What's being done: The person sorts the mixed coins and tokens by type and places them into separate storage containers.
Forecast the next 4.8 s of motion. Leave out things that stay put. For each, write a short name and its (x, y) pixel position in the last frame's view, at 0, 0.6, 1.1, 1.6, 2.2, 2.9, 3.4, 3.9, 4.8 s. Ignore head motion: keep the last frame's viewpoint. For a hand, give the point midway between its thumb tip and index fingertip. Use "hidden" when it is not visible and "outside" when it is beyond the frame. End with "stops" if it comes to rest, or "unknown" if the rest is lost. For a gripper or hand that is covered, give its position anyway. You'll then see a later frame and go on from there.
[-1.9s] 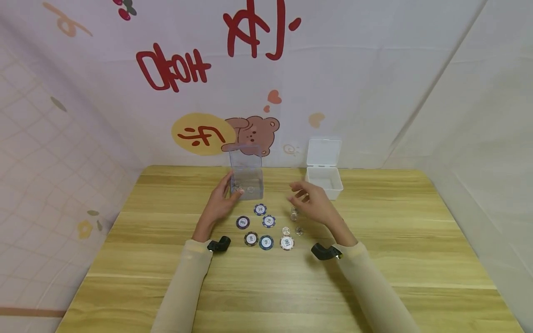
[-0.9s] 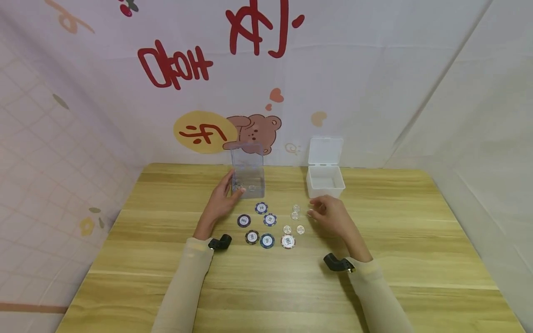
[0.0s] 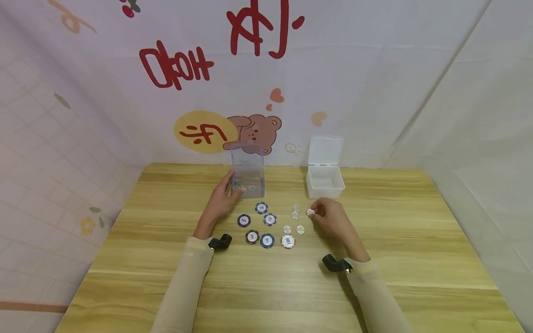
silver coin: (311, 213) (307, 212) (304, 203) (298, 198) (287, 190) (276, 179) (270, 174) (264, 170) (262, 170)
right hand: (313, 215) (312, 213) (308, 204) (301, 199) (291, 190) (279, 179) (274, 173) (268, 170) (262, 169)

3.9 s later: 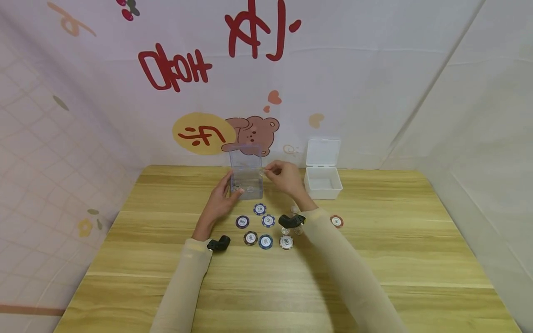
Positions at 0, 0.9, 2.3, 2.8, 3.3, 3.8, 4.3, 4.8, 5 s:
right hand: (266, 171) (260, 170) (278, 188) (287, 198) (293, 205) (296, 209) stops

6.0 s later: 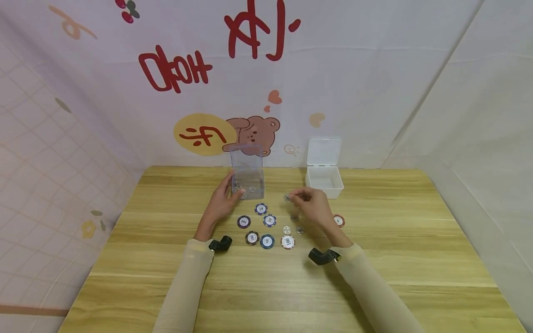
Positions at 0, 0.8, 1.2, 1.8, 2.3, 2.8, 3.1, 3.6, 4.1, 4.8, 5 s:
silver coin: (288, 197) (275, 185) (268, 180) (262, 179) (261, 180) hidden hidden hidden hidden hidden hidden
right hand: (291, 198) (278, 184) (271, 178) (263, 178) (261, 181) (264, 180) (269, 182) (277, 191) (286, 203) (295, 218) (295, 218)

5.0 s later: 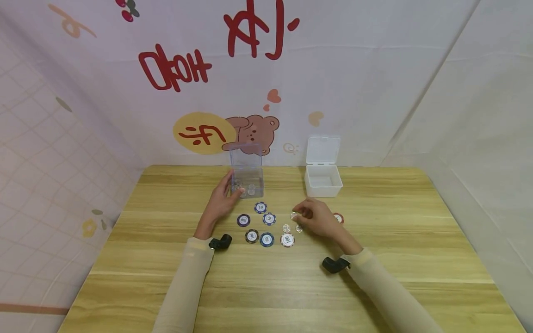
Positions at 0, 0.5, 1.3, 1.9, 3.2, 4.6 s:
silver coin: (294, 215) (295, 215) (292, 216) (287, 203) (269, 181) (258, 173)
right hand: (294, 217) (295, 217) (296, 216) (290, 204) (271, 181) (260, 171)

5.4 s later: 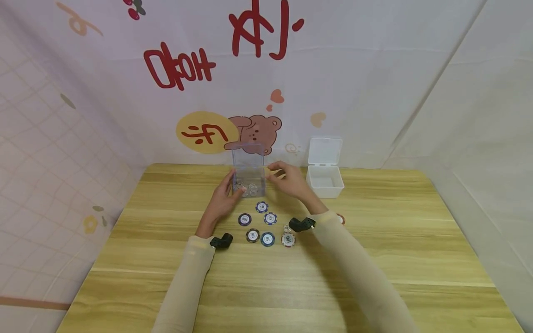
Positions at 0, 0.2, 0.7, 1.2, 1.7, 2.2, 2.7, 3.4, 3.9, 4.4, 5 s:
right hand: (268, 173) (269, 175) (276, 186) (284, 198) (292, 210) (298, 225) (301, 229) (300, 230) (301, 229) (300, 230) (300, 220)

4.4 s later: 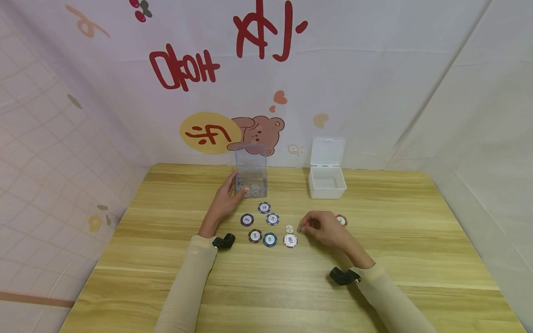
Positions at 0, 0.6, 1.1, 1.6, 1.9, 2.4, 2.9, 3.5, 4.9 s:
silver coin: (301, 229) (298, 220) (294, 209) (286, 200) (282, 195) (277, 183) (271, 175) (265, 170) hidden
right hand: (303, 230) (302, 221) (298, 209) (290, 201) (286, 194) (279, 183) (273, 175) (267, 170) (272, 174)

